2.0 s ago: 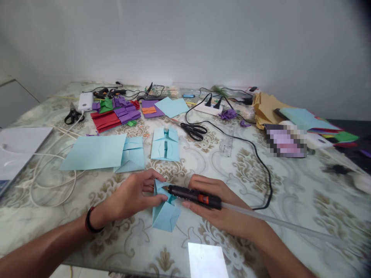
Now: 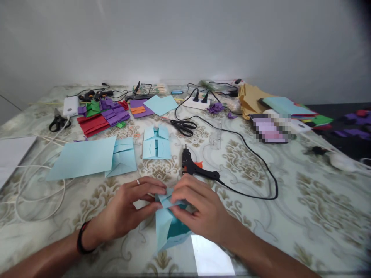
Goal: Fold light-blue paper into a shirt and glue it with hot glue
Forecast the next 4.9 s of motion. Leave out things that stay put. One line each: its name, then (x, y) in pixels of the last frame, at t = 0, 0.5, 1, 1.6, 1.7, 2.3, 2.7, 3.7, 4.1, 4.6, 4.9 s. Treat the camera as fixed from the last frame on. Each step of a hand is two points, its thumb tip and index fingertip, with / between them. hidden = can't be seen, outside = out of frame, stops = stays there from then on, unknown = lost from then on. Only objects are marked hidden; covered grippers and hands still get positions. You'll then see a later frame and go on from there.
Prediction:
left hand: (161, 204)/(168, 197) (161, 205)/(173, 197) (163, 207)/(170, 202) (162, 206)/(165, 204) stops

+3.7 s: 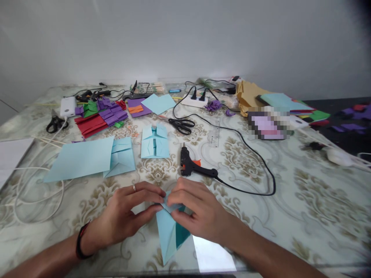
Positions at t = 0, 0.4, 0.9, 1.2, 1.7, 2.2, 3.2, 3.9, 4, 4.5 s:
light-blue folded paper shirt: (170, 226) (170, 225) (171, 225) (172, 224) (171, 222) (169, 215) (168, 207) (168, 203) (168, 203) (165, 201)
left hand: (160, 206)/(164, 205) (160, 206)/(165, 205) (160, 206)/(166, 204) (161, 204)/(165, 203) (160, 202)/(164, 203) (157, 197)/(160, 199) (153, 198)/(161, 199) (155, 199)/(160, 188) (157, 203)/(160, 188) (150, 189)/(151, 193)
right hand: (173, 200)/(168, 209) (173, 200)/(169, 209) (172, 200)/(170, 211) (175, 199)/(172, 208) (172, 199)/(172, 210) (172, 195)/(172, 207) (176, 193)/(167, 184) (175, 185)/(171, 183) (176, 186)/(171, 185) (176, 186)/(170, 186)

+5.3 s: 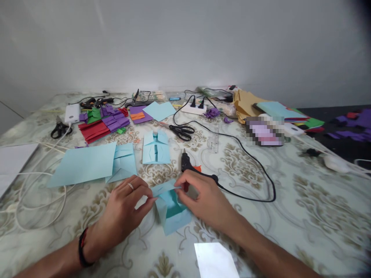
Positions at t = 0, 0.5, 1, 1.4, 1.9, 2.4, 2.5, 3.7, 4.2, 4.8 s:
light-blue folded paper shirt: (170, 206) (169, 204) (168, 200) (175, 198) (162, 216) (161, 212) (161, 213) (158, 208) (154, 214) (151, 204)
black hot glue gun: (189, 166) (189, 166) (189, 166) (189, 166) (189, 166) (189, 166) (189, 166) (189, 170) (196, 163) (189, 197)
left hand: (152, 194)/(153, 199) (149, 192)/(152, 199) (150, 192)/(151, 199) (154, 196)/(154, 199) (152, 202)/(166, 200) (150, 202)/(164, 200) (150, 201)/(165, 197) (148, 199)/(162, 189) (148, 201)/(160, 197) (144, 195)/(154, 193)
right hand: (181, 187)/(178, 191) (183, 186)/(177, 188) (176, 187)/(170, 176) (180, 182)/(174, 173) (166, 203)/(159, 189) (168, 201)/(162, 191) (168, 200)/(162, 190) (194, 171)/(190, 163) (200, 173)/(196, 168) (186, 197)/(193, 204)

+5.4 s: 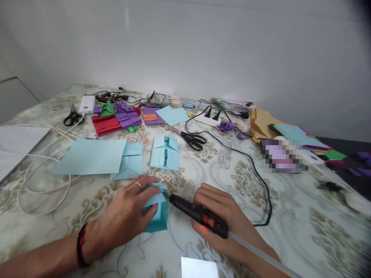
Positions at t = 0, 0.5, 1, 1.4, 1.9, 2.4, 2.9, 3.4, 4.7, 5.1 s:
light-blue folded paper shirt: (158, 208) (157, 208) (157, 207) (157, 208) (156, 207) (156, 208) (157, 215) (163, 229) (165, 242) (165, 242)
black hot glue gun: (198, 214) (198, 213) (199, 214) (201, 210) (198, 211) (220, 189) (193, 192) (201, 189) stops
left hand: (151, 198)/(162, 196) (152, 197)/(162, 196) (152, 196)/(162, 196) (154, 197)/(161, 196) (153, 195)/(160, 194) (154, 195)/(160, 194) (155, 200)/(162, 197) (163, 220)/(173, 214) (164, 227)/(173, 221) (163, 229)/(173, 224)
right hand: (195, 214)/(204, 221) (194, 213)/(204, 219) (195, 214)/(207, 223) (192, 210)/(204, 222) (194, 212)/(201, 221) (202, 189)/(212, 199) (195, 209)/(187, 185) (179, 215)/(172, 204) (185, 220)/(177, 224) (185, 221)/(178, 225)

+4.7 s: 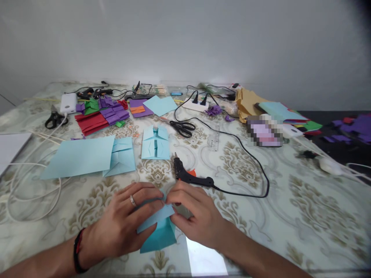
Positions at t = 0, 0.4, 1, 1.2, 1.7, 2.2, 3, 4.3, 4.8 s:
light-blue folded paper shirt: (158, 225) (158, 226) (158, 226) (157, 225) (157, 225) (157, 224) (154, 218) (150, 211) (150, 211)
left hand: (156, 213)/(164, 207) (155, 215)/(164, 209) (155, 215)/(165, 209) (154, 214)/(164, 210) (152, 213)/(164, 208) (153, 214)/(164, 209) (152, 208)/(160, 203) (147, 202)/(155, 194) (146, 196)/(155, 192)
right hand: (176, 204)/(168, 209) (176, 204)/(169, 209) (176, 204)/(167, 210) (176, 206)/(168, 209) (176, 205)/(168, 209) (177, 206)/(171, 210) (174, 210)/(173, 208) (187, 183)/(189, 198) (184, 178)/(179, 190)

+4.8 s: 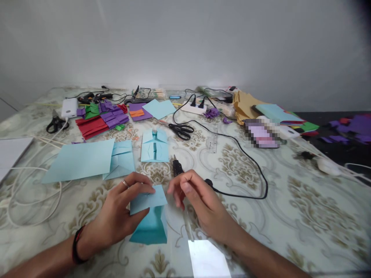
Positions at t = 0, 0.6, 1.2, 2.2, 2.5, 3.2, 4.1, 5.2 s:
right hand: (182, 180)/(178, 192) (178, 183)/(178, 190) (176, 188)/(177, 200) (167, 199)/(168, 205) (174, 198)/(174, 204) (186, 187)/(171, 185) (173, 199)/(173, 204) (168, 200)/(168, 205)

